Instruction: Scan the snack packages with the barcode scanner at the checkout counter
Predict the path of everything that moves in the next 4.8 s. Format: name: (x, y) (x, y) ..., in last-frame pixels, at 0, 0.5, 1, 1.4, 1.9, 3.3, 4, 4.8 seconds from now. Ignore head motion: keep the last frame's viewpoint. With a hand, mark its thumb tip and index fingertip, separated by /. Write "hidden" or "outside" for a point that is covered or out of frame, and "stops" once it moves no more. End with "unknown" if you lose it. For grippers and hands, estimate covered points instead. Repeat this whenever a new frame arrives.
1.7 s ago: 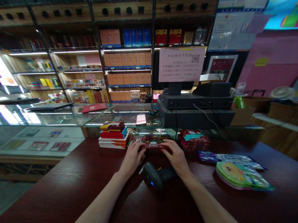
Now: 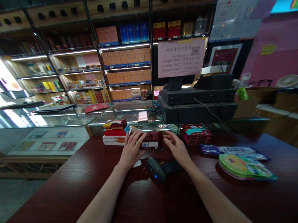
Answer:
green and dark red snack packet: (150, 140) (140, 135) (137, 135) (138, 135) (137, 135) (137, 135) (144, 137) (154, 143)
black barcode scanner: (161, 170) (161, 170) (159, 168) (159, 163) (157, 162) (158, 170) stops
left hand: (143, 148)/(146, 134) (135, 143)/(133, 130) (133, 143)/(131, 130) (134, 144)/(131, 131) (134, 144)/(131, 130) (133, 144)/(130, 130) (139, 145)/(137, 133) (145, 149)/(147, 138)
right hand: (165, 139)/(164, 132) (172, 174)/(161, 154) (169, 175)/(160, 163) (168, 171)/(159, 160) (166, 170)/(158, 159) (169, 179)/(160, 166) (163, 148)/(160, 142) (161, 146)/(161, 143)

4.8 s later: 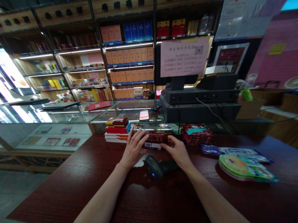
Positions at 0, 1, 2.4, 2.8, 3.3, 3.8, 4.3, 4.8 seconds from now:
green and dark red snack packet: (154, 141) (152, 142) (150, 144) (149, 140) (151, 138) (145, 133) (142, 133) (141, 135)
left hand: (146, 146)/(148, 136) (137, 146)/(140, 130) (137, 144)/(138, 140) (136, 141)/(137, 135) (138, 142)/(138, 135) (141, 147)/(139, 135) (134, 141)/(137, 133) (133, 139)/(136, 134)
right hand: (161, 144)/(162, 141) (167, 146)/(161, 141) (159, 152)/(157, 137) (157, 146)/(157, 133) (153, 141)/(152, 130) (148, 133)/(151, 124) (149, 138)/(149, 130) (148, 140)/(148, 133)

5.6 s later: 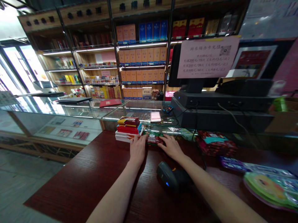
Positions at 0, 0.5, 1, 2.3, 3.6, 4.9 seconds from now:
teal and dark red snack packet: (216, 138) (216, 138) (216, 138) (215, 138) (188, 137) (171, 139)
left hand: (144, 141)/(148, 135) (145, 143)/(150, 136) (149, 146)/(155, 141) (196, 140)/(204, 133) (174, 145)/(179, 133) (162, 150)/(162, 137)
right hand: (159, 143)/(159, 137) (163, 144)/(161, 135) (186, 147)/(182, 137) (225, 141)/(221, 137) (200, 153)/(196, 136) (183, 149)/(180, 138)

